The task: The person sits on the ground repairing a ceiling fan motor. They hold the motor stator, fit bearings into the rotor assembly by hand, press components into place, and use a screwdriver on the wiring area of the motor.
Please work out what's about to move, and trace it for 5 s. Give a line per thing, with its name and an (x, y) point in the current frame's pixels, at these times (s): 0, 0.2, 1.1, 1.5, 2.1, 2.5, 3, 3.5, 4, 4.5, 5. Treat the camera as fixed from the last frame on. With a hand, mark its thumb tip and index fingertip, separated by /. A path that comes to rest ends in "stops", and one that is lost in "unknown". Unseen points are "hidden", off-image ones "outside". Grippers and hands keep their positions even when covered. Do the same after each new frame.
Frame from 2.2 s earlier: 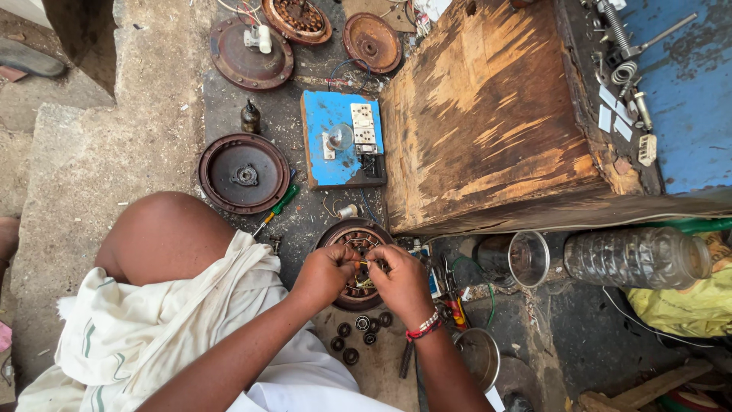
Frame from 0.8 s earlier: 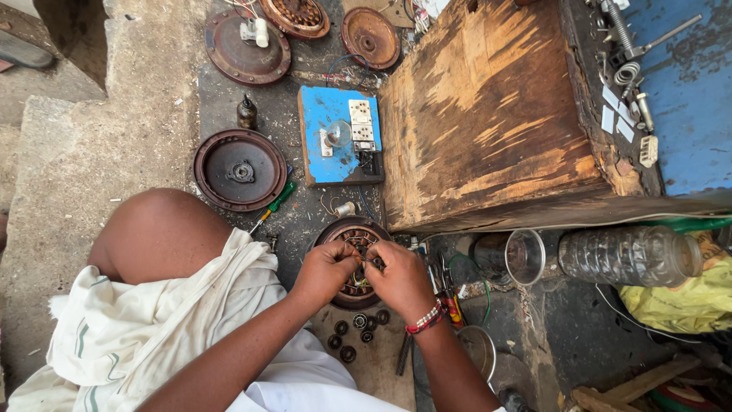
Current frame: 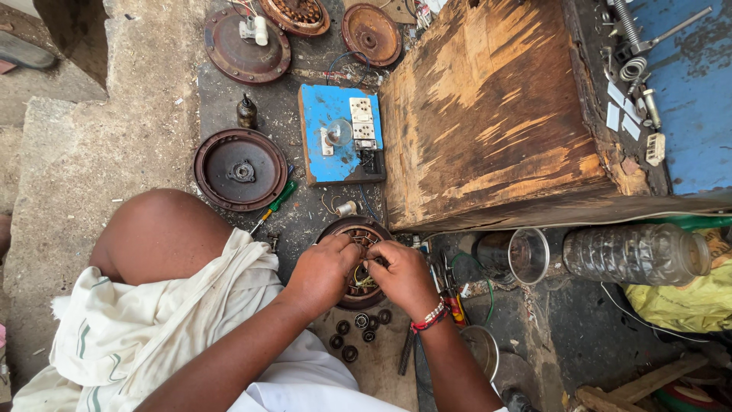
left hand: (350, 269)/(356, 256) (356, 260)/(355, 255) (355, 262)/(354, 258) (355, 261)/(356, 255) (360, 268)/(353, 263) (358, 262)/(352, 257) (364, 257)/(361, 254) (368, 258)/(366, 262) (365, 258)/(367, 261) (361, 263)/(360, 259) (367, 264)/(365, 259)
right hand: (368, 263)/(371, 256) (367, 261)/(370, 256) (366, 260)/(368, 254) (367, 263)/(369, 257) (367, 262)/(368, 255) (383, 264)/(374, 248) (380, 268)/(377, 247) (377, 268)/(375, 248) (375, 262)/(373, 251) (385, 259)/(379, 250) (379, 253)/(372, 246)

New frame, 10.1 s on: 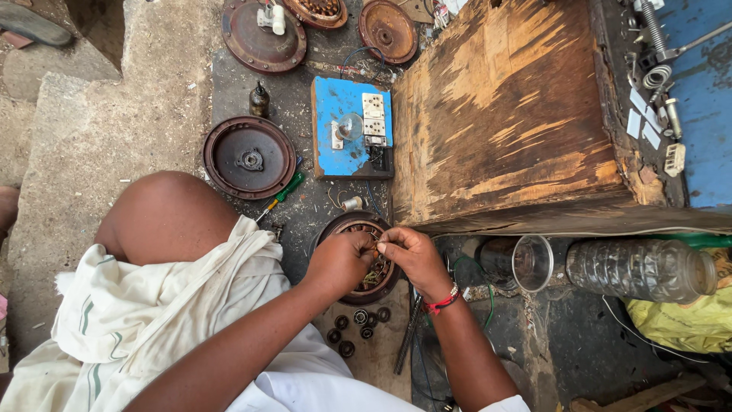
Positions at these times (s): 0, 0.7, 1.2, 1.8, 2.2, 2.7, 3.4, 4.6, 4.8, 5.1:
left hand: (373, 254)/(371, 251) (372, 254)/(370, 252) (374, 252)/(372, 250) (386, 246)/(389, 247) (387, 248)/(387, 251) (386, 248)/(383, 248) (386, 248)/(385, 247) (379, 251)/(381, 249) (378, 252)/(382, 249) (372, 256)/(375, 250)

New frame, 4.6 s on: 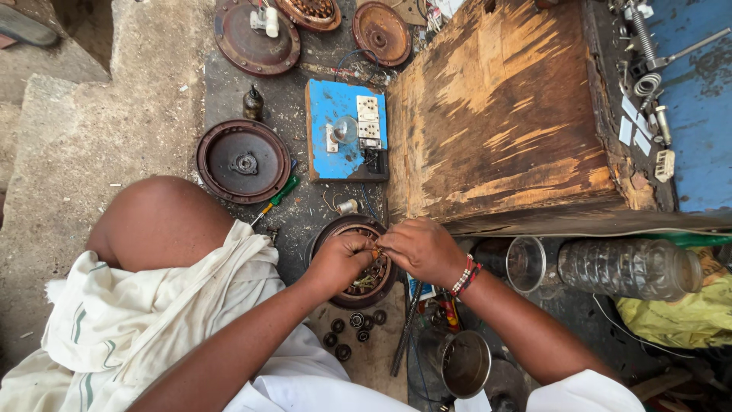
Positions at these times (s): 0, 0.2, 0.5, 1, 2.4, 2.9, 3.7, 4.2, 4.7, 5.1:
left hand: (374, 254)/(376, 252) (374, 255)/(377, 252) (368, 260)/(370, 253) (368, 262)/(372, 258) (359, 263)/(356, 263) (355, 260)/(353, 256) (354, 263)/(354, 262) (360, 268)/(367, 254) (355, 271)/(365, 253) (356, 265)/(363, 257)
right hand: (386, 254)/(382, 243) (385, 253)/(384, 248) (381, 256)/(383, 250) (373, 258)/(373, 257) (379, 269)/(374, 258) (372, 272)/(370, 260) (369, 271)/(368, 261) (373, 270)/(375, 259) stops

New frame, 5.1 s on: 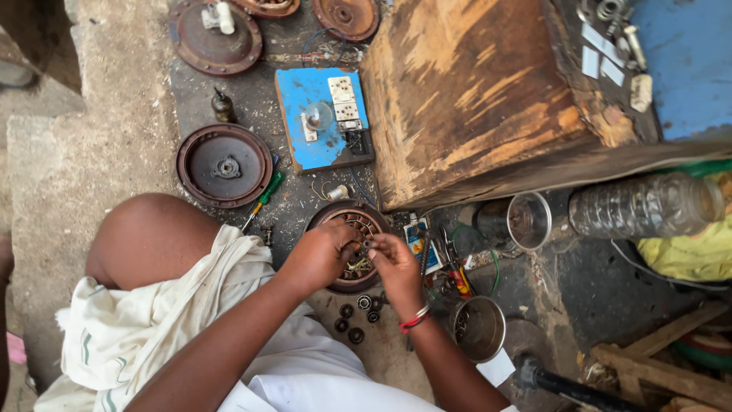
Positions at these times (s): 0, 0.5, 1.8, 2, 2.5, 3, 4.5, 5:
left hand: (352, 250)/(357, 241) (352, 245)/(356, 240) (348, 259)/(346, 242) (348, 257)/(343, 247) (349, 253)/(341, 249) stops
right hand: (371, 251)/(374, 237) (349, 256)/(359, 253) (353, 256)/(358, 244) (352, 255)/(356, 245) (351, 253)/(361, 254) (353, 253)/(355, 242) (345, 253)/(350, 242) (344, 253)/(349, 249)

